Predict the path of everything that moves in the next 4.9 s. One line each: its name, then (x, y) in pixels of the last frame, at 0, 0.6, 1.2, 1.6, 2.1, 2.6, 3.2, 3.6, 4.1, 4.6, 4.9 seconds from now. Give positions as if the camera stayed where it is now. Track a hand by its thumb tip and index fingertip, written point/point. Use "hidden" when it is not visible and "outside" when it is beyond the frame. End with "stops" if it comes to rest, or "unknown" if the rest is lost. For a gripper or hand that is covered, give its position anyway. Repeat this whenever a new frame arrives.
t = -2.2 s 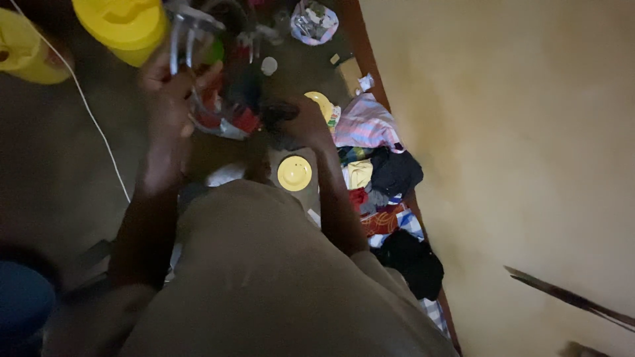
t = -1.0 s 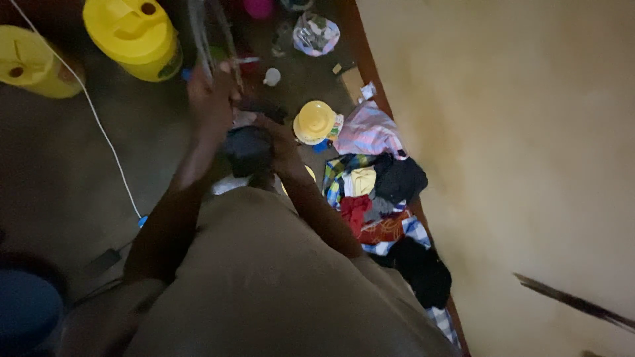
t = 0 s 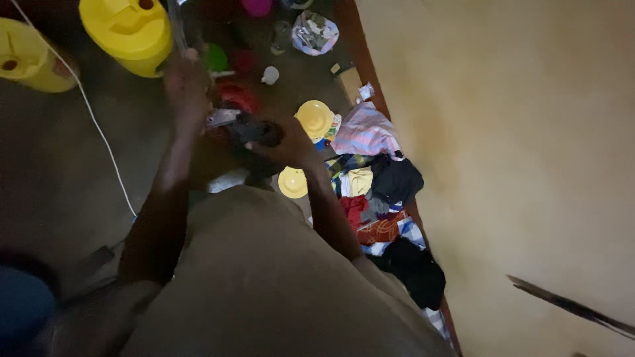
dark cleaning cloth: (256, 139) (272, 143) (256, 142) (251, 142) (251, 145) (249, 146) (249, 147) (249, 146) (257, 122) (237, 117) (247, 103)
left hand: (191, 58)/(200, 67) (181, 56)/(194, 63) (174, 52)/(196, 53) (176, 51)/(197, 53) (174, 53)/(198, 58) (180, 58)/(192, 61) (176, 53)/(196, 59) (171, 50)/(193, 58) (165, 54)/(177, 34) (186, 69)/(192, 39) (185, 66)/(191, 34)
right hand: (251, 152)/(253, 122) (273, 138)/(273, 119) (245, 144)/(249, 123) (241, 146)/(243, 124) (241, 147)/(242, 122) (238, 148)/(240, 122) (237, 149)/(242, 122) (237, 148)/(242, 121) (278, 84)/(276, 88) (236, 124)/(232, 85) (255, 117)/(262, 72)

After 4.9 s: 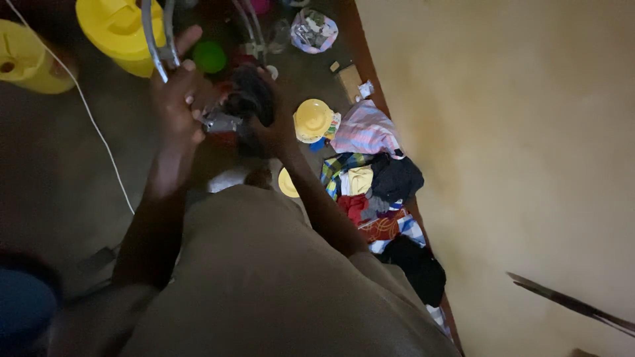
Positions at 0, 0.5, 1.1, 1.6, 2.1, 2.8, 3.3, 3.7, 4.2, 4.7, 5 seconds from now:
round metal burner grate: (206, 52) (219, 55) (197, 46) (195, 54) (217, 58) (204, 54) (186, 48) (201, 53) (209, 58) (234, 63) (265, 75)
dark cleaning cloth: (250, 103) (278, 93) (270, 107) (274, 117) (279, 101) (265, 117) (246, 128) (252, 119) (247, 125) (244, 118) (263, 116)
left hand: (190, 65)/(197, 34) (203, 71)/(207, 40) (172, 61)/(175, 26) (165, 72)/(171, 28) (197, 84)/(204, 43) (183, 79)/(186, 42) (173, 74)/(176, 49) (172, 77)/(173, 39) (182, 80)/(191, 43) (222, 91)/(227, 63) (241, 104)/(247, 75)
right hand: (258, 118)/(266, 73) (283, 100)/(289, 86) (282, 113)/(288, 99) (284, 115)/(289, 101) (284, 98)/(297, 80) (278, 113)/(281, 92) (261, 129)/(265, 122) (261, 126)/(271, 103) (262, 131)/(268, 110) (245, 133)/(252, 110) (263, 106)/(275, 86)

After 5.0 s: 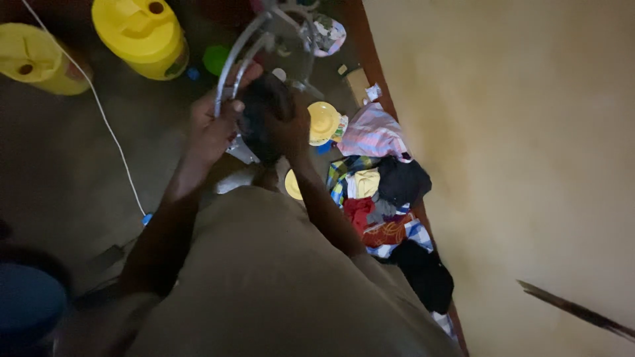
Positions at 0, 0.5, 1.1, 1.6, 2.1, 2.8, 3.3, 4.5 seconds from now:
round metal burner grate: (264, 74) (237, 67) (251, 90) (256, 98) (261, 92) (263, 93) (264, 100) (268, 102)
dark cleaning cloth: (264, 115) (290, 110) (299, 81) (293, 82) (277, 97) (275, 98) (282, 104) (304, 94)
left hand: (240, 104)/(246, 74) (192, 76)/(195, 53) (206, 101)/(214, 84) (232, 91)/(244, 99) (240, 93)/(251, 101) (243, 97)/(250, 109) (249, 102)/(251, 121) (250, 111)/(254, 119)
right hand: (264, 105)/(276, 85) (306, 104)/(308, 86) (311, 70)/(321, 44) (291, 83)/(308, 62) (276, 94)/(294, 80) (273, 100)/(284, 86) (284, 105)/(294, 96) (311, 93)/(327, 77)

